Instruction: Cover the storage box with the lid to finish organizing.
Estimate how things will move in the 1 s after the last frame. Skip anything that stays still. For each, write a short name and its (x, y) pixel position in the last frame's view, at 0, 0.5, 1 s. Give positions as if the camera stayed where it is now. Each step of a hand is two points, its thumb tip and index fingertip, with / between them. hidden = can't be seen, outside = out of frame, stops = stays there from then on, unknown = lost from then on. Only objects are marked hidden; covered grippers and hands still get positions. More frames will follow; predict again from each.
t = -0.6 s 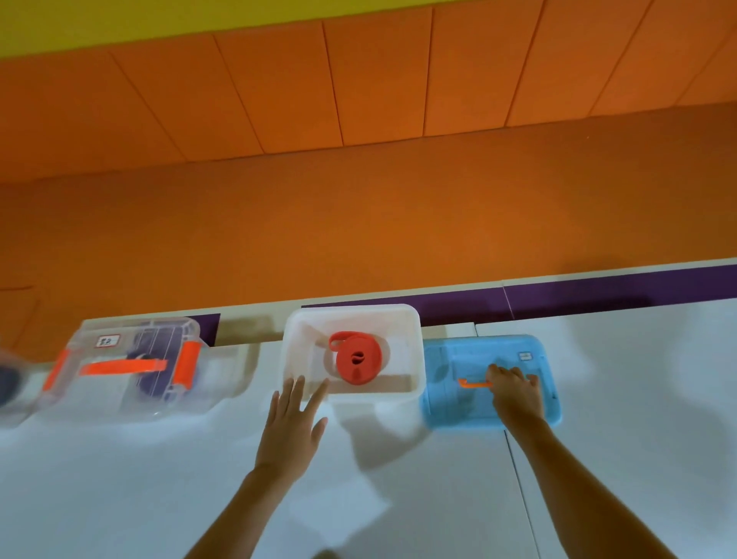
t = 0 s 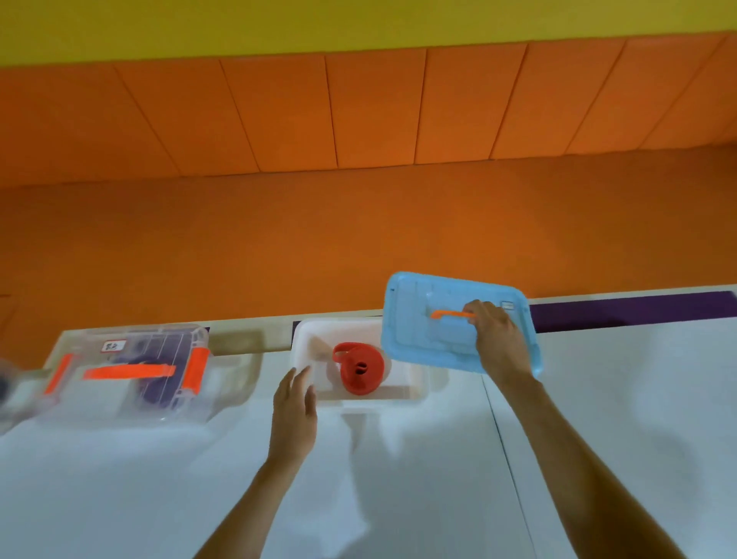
blue lid with orange handle: (458, 324) (362, 356) (355, 361)
left hand: (309, 390)/(307, 371) (300, 370)/(289, 362) (292, 373)/(287, 364)
right hand: (488, 331)/(470, 318) (379, 364)/(368, 354) (414, 355)/(419, 337)

